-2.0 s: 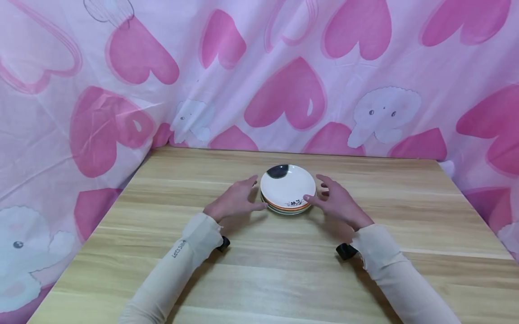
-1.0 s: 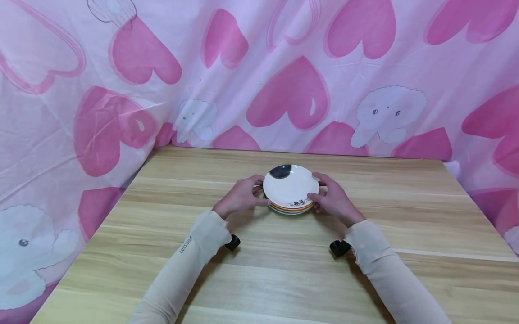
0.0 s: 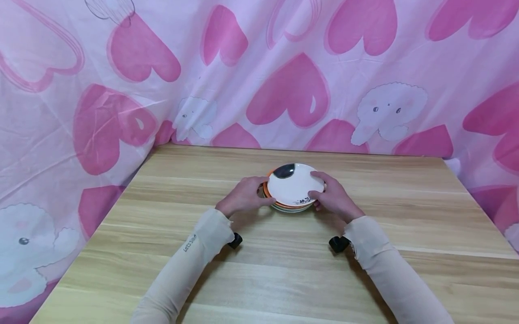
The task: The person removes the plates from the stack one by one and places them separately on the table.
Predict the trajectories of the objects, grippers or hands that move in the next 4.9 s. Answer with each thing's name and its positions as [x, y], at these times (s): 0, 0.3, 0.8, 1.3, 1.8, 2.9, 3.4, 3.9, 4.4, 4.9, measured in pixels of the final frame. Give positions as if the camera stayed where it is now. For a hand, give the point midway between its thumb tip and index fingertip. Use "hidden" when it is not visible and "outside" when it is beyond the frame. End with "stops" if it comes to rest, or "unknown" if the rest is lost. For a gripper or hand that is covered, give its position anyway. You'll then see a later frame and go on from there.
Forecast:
white plate with black patch: [296, 184] [298, 184] [302, 184] [306, 180] [308, 177] [316, 169] [318, 165] [321, 161] [325, 158] [327, 154]
right hand: [312, 184] [315, 184] [320, 183] [323, 176] [325, 173] [334, 164] [336, 160] [339, 156] [343, 152] [346, 149]

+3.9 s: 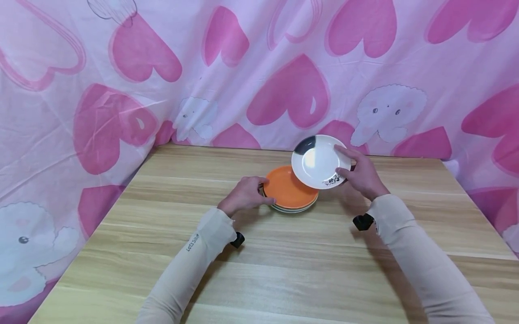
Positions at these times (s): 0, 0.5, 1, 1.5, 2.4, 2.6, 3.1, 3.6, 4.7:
white plate with black patch: [321, 162] [325, 158] [327, 154] [331, 155] [339, 157] [339, 159] [339, 164] [338, 167] [338, 169]
right hand: [339, 157] [343, 152] [346, 150] [349, 151] [357, 154] [358, 155] [358, 159] [356, 162] [356, 164]

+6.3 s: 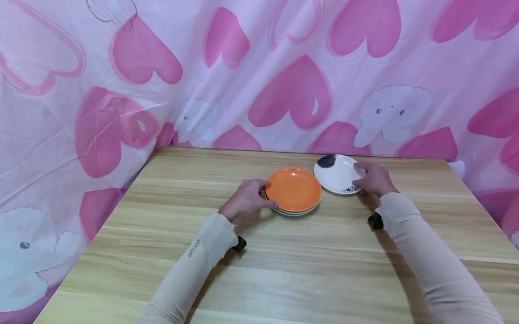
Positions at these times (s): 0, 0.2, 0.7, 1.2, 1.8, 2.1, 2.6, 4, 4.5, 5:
right hand: [358, 175] [357, 175] [357, 175] [365, 169] [351, 165] [339, 169] [326, 177] [324, 179] [322, 182] [321, 184]

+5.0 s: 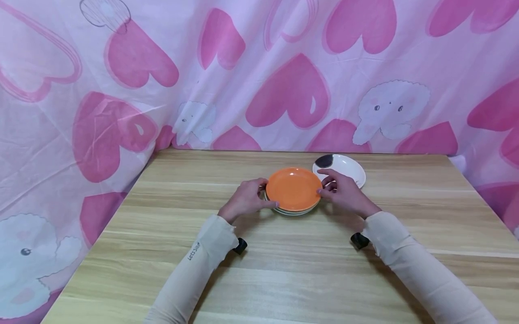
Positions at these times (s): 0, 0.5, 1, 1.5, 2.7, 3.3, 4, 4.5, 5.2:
orange plate: [294, 189] [297, 189] [298, 189] [302, 190] [306, 189] [310, 189] [314, 187] [320, 187] [332, 188]
right hand: [319, 182] [318, 183] [316, 186] [315, 187] [321, 186] [324, 184] [329, 181] [335, 180] [347, 181]

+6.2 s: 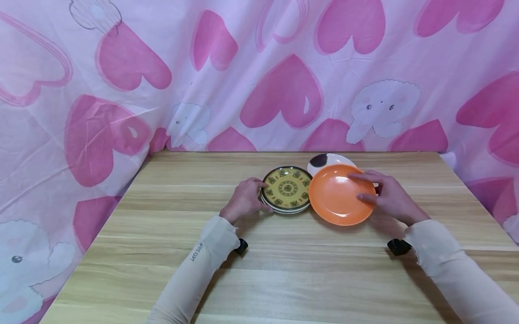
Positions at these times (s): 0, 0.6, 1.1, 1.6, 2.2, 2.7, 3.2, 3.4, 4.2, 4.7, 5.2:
orange plate: [342, 194] [351, 202] [350, 208] [349, 213] [349, 214] stops
right hand: [356, 186] [364, 194] [362, 200] [359, 204] [359, 207] [359, 209] [360, 211] stops

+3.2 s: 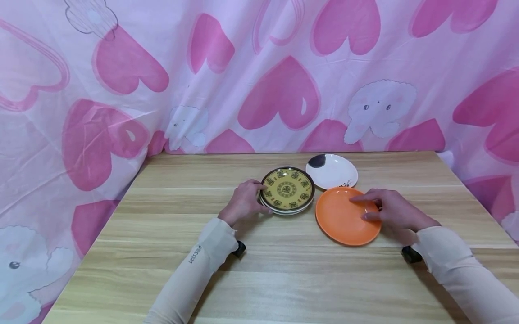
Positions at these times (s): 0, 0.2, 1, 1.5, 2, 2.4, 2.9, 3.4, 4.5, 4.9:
right hand: [358, 211] [359, 212] [358, 214] [358, 214] [358, 215] [358, 215] [355, 211] [347, 193] [316, 182] [312, 182]

